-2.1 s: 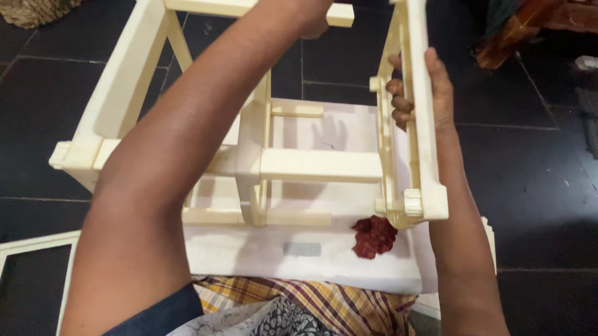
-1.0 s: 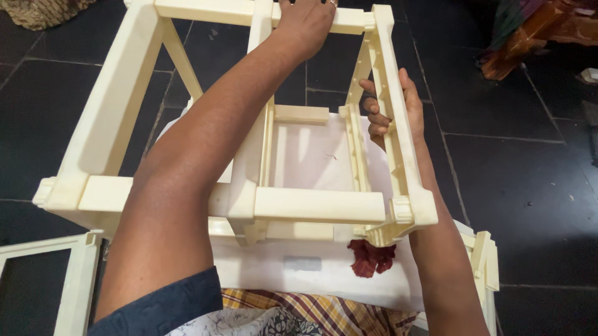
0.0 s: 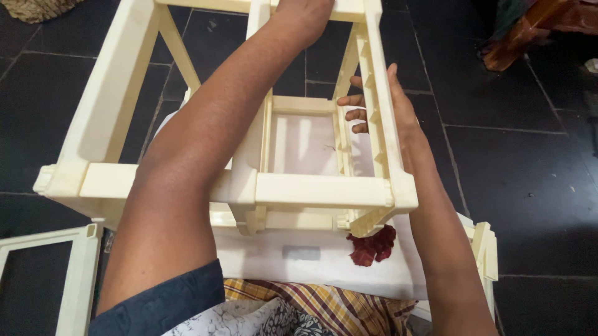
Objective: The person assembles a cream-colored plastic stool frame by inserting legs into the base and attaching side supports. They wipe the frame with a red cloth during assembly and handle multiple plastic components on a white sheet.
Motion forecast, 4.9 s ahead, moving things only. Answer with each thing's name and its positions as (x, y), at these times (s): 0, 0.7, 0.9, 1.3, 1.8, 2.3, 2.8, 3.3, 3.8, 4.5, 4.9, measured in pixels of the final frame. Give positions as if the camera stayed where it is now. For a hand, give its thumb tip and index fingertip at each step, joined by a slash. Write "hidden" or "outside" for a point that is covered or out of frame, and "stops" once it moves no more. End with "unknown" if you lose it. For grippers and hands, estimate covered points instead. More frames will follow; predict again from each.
cream plastic stool frame: (252, 121) (255, 130) (254, 133) (254, 131) (253, 132) (255, 135) (242, 121) (221, 120) (252, 126) (255, 138) (252, 139)
cream ribbed rectangular end panel: (367, 121) (370, 128) (368, 129) (365, 125) (364, 124) (365, 130) (366, 117) (387, 108) (388, 129) (392, 136) (383, 136)
right hand: (395, 68)/(354, 80) (417, 206)/(426, 150) (373, 204)/(407, 149) (366, 202)/(401, 147) (352, 229)/(371, 177) (339, 245)/(350, 204) (348, 233)/(352, 193) (415, 175)/(398, 140) (419, 107)/(405, 122) (494, 111)/(423, 80) (461, 114)/(394, 91)

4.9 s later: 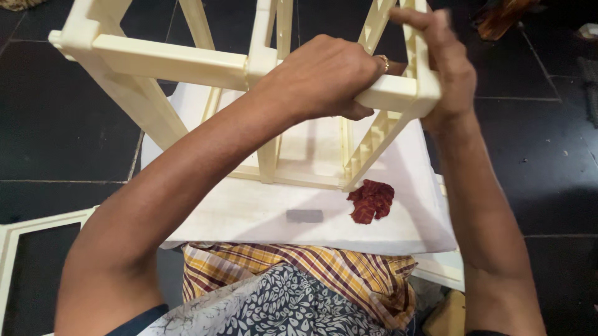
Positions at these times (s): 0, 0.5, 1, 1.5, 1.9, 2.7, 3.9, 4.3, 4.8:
cream plastic stool frame: (269, 70) (258, 70) (261, 73) (264, 59) (264, 78) (265, 82) (263, 79) (263, 85) (267, 81)
cream ribbed rectangular end panel: (385, 79) (377, 75) (382, 77) (376, 64) (378, 86) (369, 91) (368, 91) (367, 93) (372, 89)
red cloth: (371, 201) (371, 201) (371, 201) (371, 201) (371, 201) (371, 201) (371, 201) (363, 199) (365, 112)
left hand: (359, 106)/(399, 70) (356, 97)/(389, 58) (283, 176)/(268, 157) (265, 121)/(252, 96) (268, 23)/(249, 25) (340, 135)/(332, 103) (341, 127)/(343, 73) (264, 64)/(242, 36) (276, 49)/(258, 20)
right hand: (458, 17)/(398, 14) (450, 2)/(404, 3) (372, 170)/(376, 126) (366, 130)/(369, 97) (408, 30)/(390, 36) (416, 88)/(381, 86) (409, 106)/(402, 79) (365, 194)/(361, 188) (378, 120)/(365, 97)

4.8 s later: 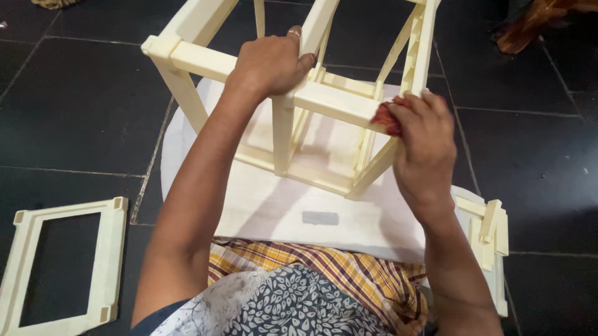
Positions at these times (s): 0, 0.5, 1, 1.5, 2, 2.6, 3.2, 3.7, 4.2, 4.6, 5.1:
red cloth: (391, 116) (447, 24) (413, 95) (428, 77) (367, 183) (370, 191) (374, 201) (297, 134) (325, 90) (336, 83) (353, 117)
left hand: (308, 55)/(293, 28) (298, 59)/(290, 29) (293, 57)/(288, 26) (294, 58)/(289, 28) (297, 59)/(292, 30) (295, 57)/(289, 27) (296, 56)/(291, 28) (296, 58)/(292, 32) (302, 57)/(297, 29) (303, 61)/(293, 43) (301, 56)/(293, 37)
right hand: (401, 127)/(390, 103) (450, 29)/(431, 14) (424, 112)/(419, 81) (431, 78)/(430, 52) (356, 190)/(364, 168) (363, 120)/(369, 106) (377, 208)/(367, 200) (298, 134)/(295, 135) (313, 92)/(315, 88) (317, 88)/(323, 81) (309, 134)/(304, 121)

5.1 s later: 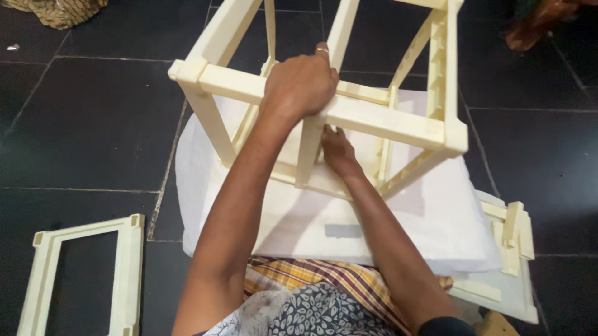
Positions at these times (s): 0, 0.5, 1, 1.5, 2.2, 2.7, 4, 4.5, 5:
cream plastic stool frame: (322, 93) (321, 93) (327, 94) (313, 112) (309, 115) (316, 116) (323, 122) stops
cream ribbed rectangular end panel: (420, 107) (415, 103) (413, 105) (402, 110) (402, 115) (403, 117) (413, 141) (403, 156) (391, 156)
red cloth: (377, 124) (423, 188) (407, 183) (411, 193) (418, 205) (473, 146) (393, 218) (358, 223) (358, 227)
left hand: (329, 67)/(318, 48) (172, 127)/(126, 88) (239, 150)/(237, 135) (230, 195)/(222, 176) (200, 202)/(144, 174) (380, 127)/(361, 87) (346, 193)/(345, 149) (347, 166)/(344, 142) (350, 118)/(343, 88)
right hand: (325, 140)/(320, 128) (429, 198)/(428, 187) (384, 187)/(394, 167) (391, 198)/(396, 178) (407, 204)/(409, 191) (489, 159)/(483, 122) (373, 229)/(390, 204) (335, 237)/(355, 214) (359, 237)/(356, 211)

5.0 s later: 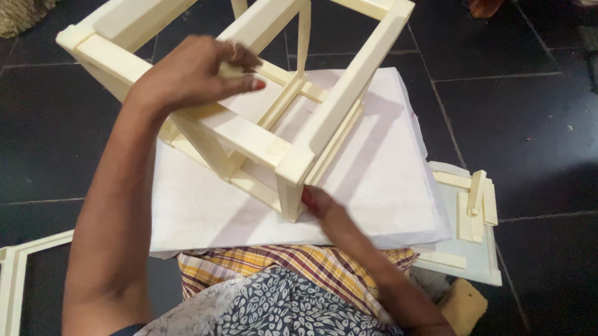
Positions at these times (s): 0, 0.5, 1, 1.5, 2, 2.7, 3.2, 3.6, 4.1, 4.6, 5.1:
cream plastic stool frame: (248, 98) (249, 99) (249, 95) (248, 95) (254, 92) (254, 91) (251, 93) (251, 71) (236, 63) (226, 69) (230, 76)
cream ribbed rectangular end panel: (336, 126) (336, 125) (336, 123) (335, 125) (342, 115) (346, 116) (346, 116) (340, 100) (314, 83) (256, 91) (275, 105)
red cloth: (308, 199) (344, 129) (337, 148) (348, 136) (355, 155) (343, 183) (313, 221) (312, 205) (278, 172) (210, 201) (234, 207)
left hand: (260, 87)/(252, 59) (249, 65)/(250, 1) (246, 63)/(252, 0) (246, 67)/(249, 3) (248, 62)/(253, 29) (214, 55)/(200, 33) (130, 139)/(94, 104) (148, 115)/(134, 100) (147, 97)/(125, 77) (135, 106)/(137, 100) (147, 115)/(133, 108)
right hand: (309, 208)/(305, 184) (346, 112)/(341, 86) (329, 139)/(355, 112) (333, 132)/(363, 108) (362, 142)/(352, 146) (339, 166)/(344, 148) (300, 217)/(300, 192) (301, 197)/(298, 190) (264, 161)/(260, 115) (188, 198)/(183, 139) (213, 200)/(208, 145)

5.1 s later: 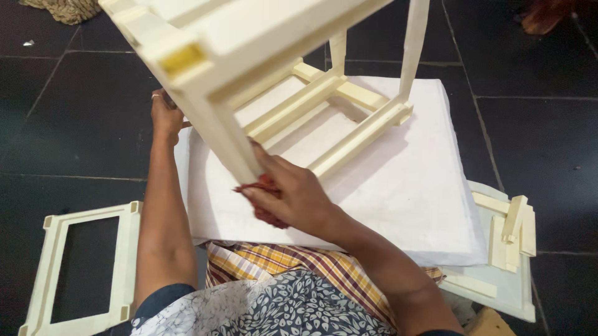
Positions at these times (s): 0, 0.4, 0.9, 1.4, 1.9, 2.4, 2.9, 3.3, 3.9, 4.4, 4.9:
cream plastic stool frame: (271, 70) (264, 88) (281, 101) (266, 105) stops
cream ribbed rectangular end panel: (313, 103) (371, 112) (385, 104) (390, 112) stops
red cloth: (266, 201) (352, 210) (388, 201) (406, 198) (396, 186) (514, 255) (495, 234) (507, 231) (535, 197) (462, 141) (442, 177)
short cream plastic leg: (514, 218) (514, 218) (514, 218) (514, 218) (514, 218) (514, 218) (518, 204) (533, 200) (486, 193) (452, 183) (434, 160)
left hand: (186, 100)/(174, 92) (186, 121)/(166, 113) (196, 172)/(180, 170) (187, 182)/(141, 157) (385, 231)/(393, 223) (409, 224)/(418, 214) (487, 214)/(495, 203) (486, 213)/(497, 204) (466, 213)/(468, 194) (440, 215)/(445, 180) (424, 192)/(427, 177)
right hand: (247, 192)/(249, 136) (342, 202)/(337, 173) (383, 190)/(379, 159) (405, 181)/(405, 163) (410, 198)/(404, 186) (526, 245)/(527, 247) (502, 226)/(519, 225) (519, 219)/(519, 219) (546, 184)/(551, 173) (475, 158)/(472, 140) (446, 185)/(447, 167)

